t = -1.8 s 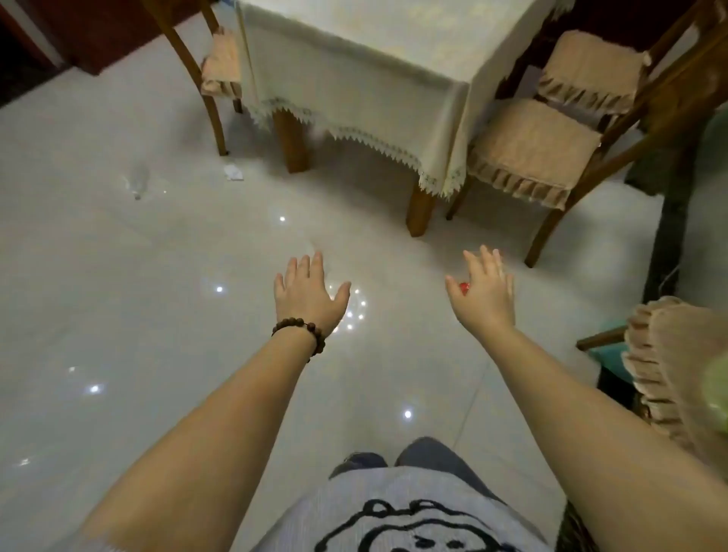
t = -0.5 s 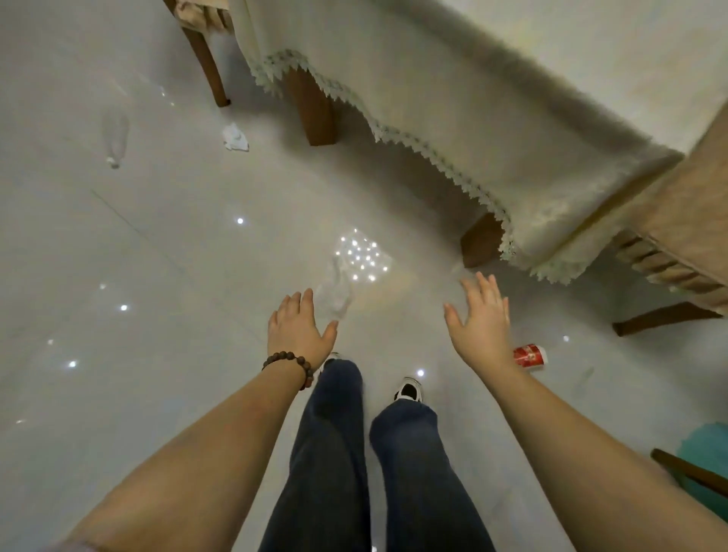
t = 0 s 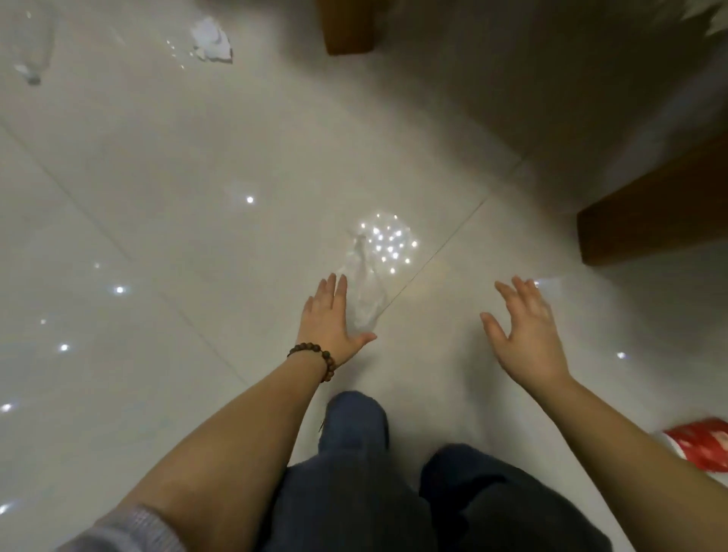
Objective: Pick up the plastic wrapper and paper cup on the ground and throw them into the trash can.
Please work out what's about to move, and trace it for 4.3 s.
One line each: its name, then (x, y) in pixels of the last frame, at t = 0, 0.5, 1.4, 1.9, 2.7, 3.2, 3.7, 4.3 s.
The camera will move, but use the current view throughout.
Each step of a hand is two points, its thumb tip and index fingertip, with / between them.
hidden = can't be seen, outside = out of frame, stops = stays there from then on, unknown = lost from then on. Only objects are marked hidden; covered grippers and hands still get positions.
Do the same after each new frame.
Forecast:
clear plastic wrapper: (364, 287) (366, 270) (628, 329) (624, 335) (715, 207) hidden hidden hidden
red paper cup: (698, 446) (701, 442) (705, 434) (686, 424) outside hidden hidden hidden
left hand: (377, 330)/(340, 274) (378, 309)/(375, 269) (651, 322)/(653, 312) (638, 327)/(639, 316) (705, 139)/(659, 154) unknown
right hand: (485, 312)/(497, 282) (503, 306)/(514, 283) (701, 425)/outside (681, 411)/outside unknown

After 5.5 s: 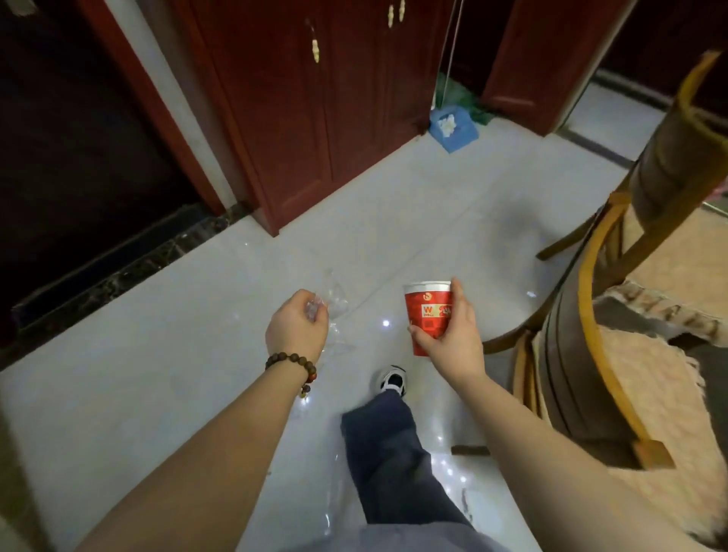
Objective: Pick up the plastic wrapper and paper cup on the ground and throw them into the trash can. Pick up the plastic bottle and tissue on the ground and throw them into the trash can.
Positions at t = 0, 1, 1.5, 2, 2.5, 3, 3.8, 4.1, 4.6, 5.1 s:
clear plastic wrapper: (331, 313) (467, 68) (536, 34) (662, 10) outside outside outside outside hidden hidden
red paper cup: (430, 316) (508, 122) (570, 92) (677, 74) outside outside (701, 184) (693, 182) stops
left hand: (320, 302)/(318, 305) (464, 59)/(460, 63) (538, 24)/(535, 27) (662, 6)/(657, 8) outside outside (718, 144)/(717, 146) (712, 143)/(717, 141) outside outside
right hand: (413, 324)/(456, 277) (499, 86)/(538, 68) (563, 52)/(606, 40) (680, 31)/outside outside outside (720, 153)/outside (718, 153)/outside outside outside

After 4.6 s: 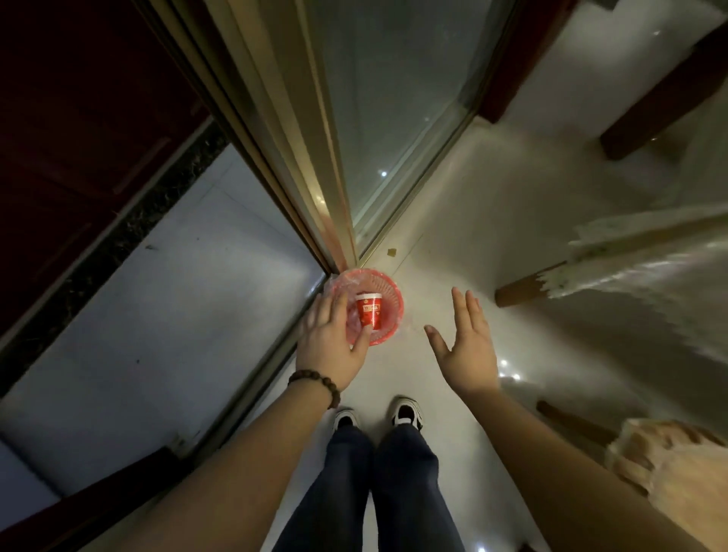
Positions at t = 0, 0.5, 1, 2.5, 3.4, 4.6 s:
left hand: (369, 321)/(342, 284) (519, 390)/(510, 305) outside unknown
right hand: (427, 322)/(457, 286) (625, 456)/(709, 435) outside unknown

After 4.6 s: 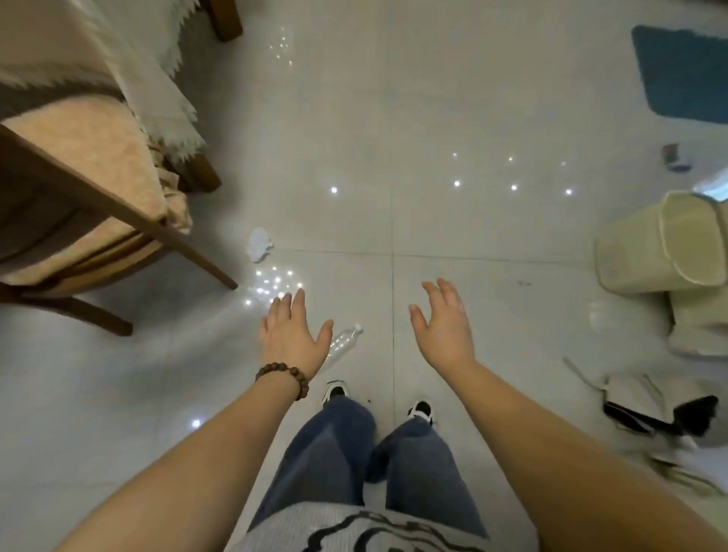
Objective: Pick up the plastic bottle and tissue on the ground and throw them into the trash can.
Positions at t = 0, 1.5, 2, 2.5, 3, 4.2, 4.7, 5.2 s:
clear plastic bottle: (340, 346) (331, 341) (263, 299) (247, 278) (244, 277) outside outside outside
crumpled white tissue: (259, 244) (259, 244) (259, 244) (255, 251) (260, 246) outside outside outside
left hand: (327, 317)/(297, 287) (337, 331)/(324, 328) (273, 295)/(251, 303) (254, 274)/(237, 283) (254, 272)/(234, 283) outside outside outside
right hand: (414, 303)/(426, 282) (340, 295)/(333, 285) (287, 258)/(281, 245) (254, 257)/(244, 245) (263, 245)/(258, 241) outside outside outside

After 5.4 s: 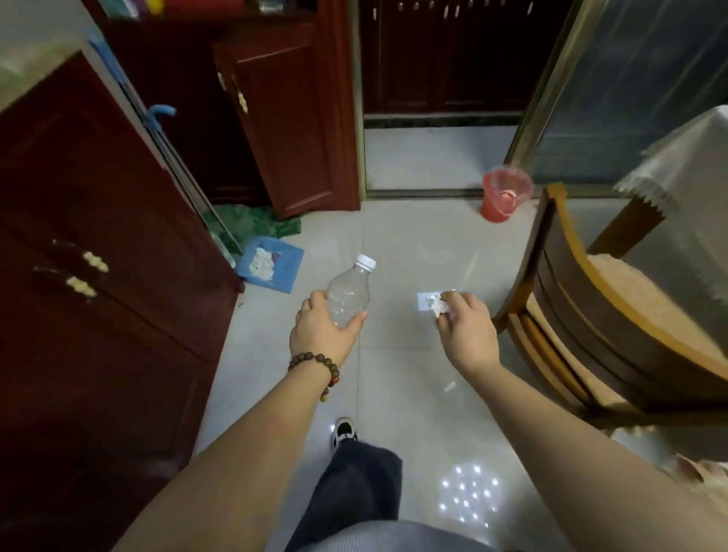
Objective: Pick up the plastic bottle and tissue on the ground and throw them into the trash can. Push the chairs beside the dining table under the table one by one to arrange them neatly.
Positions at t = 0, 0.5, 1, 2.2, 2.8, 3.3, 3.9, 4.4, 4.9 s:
clear plastic bottle: (348, 294) (390, 194) (460, 130) (498, 165) (497, 181) stops
crumpled white tissue: (439, 304) (452, 195) (526, 134) (536, 185) (521, 196) (511, 194) stops
left hand: (364, 310)/(328, 295) (396, 173)/(374, 165) (476, 99)/(458, 96) (519, 137)/(508, 134) (510, 153)/(505, 151) (503, 161)/(499, 155) (546, 96)/(546, 88) (586, 71)/(598, 62) (598, 94)/(623, 93)
right hand: (443, 311)/(443, 300) (450, 179)/(453, 174) (525, 111)/(528, 109) (539, 154)/(541, 154) (527, 166)/(528, 166) (517, 163)/(528, 163) (565, 103)/(576, 104) (604, 81)/(620, 85) (594, 104)/(612, 114)

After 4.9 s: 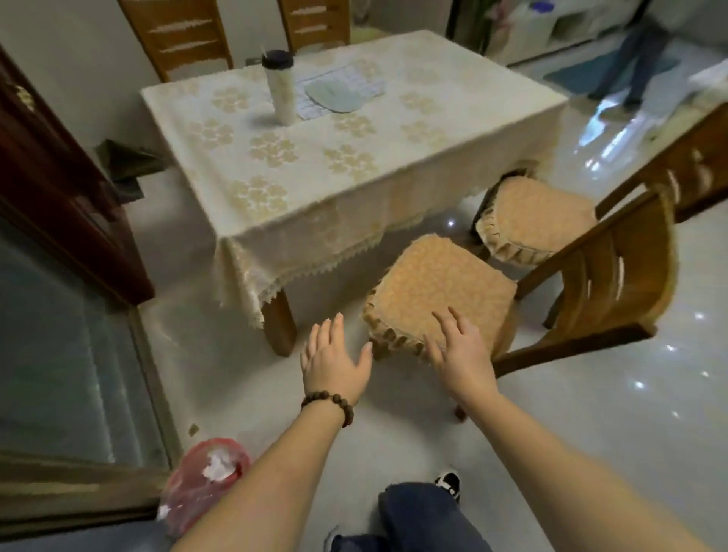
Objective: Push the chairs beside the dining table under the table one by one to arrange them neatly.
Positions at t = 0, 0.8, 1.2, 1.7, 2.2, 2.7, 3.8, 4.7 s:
wooden chair with peach cushion: (500, 302) (663, 322) (688, 302) (647, 267) (627, 265) (618, 260) (469, 263) (406, 220)
left hand: (367, 338)/(337, 309) (710, 331)/(657, 301) outside/(691, 275) (680, 289)/(646, 281) (648, 295)/(635, 295) (625, 302)/(608, 298) (447, 290)/(433, 282) (385, 236)/(371, 232)
right hand: (427, 332)/(435, 307) outside outside (703, 259)/(678, 226) (661, 253)/(636, 246) (650, 262)/(647, 250) (504, 267)/(502, 250) (430, 211)/(429, 205)

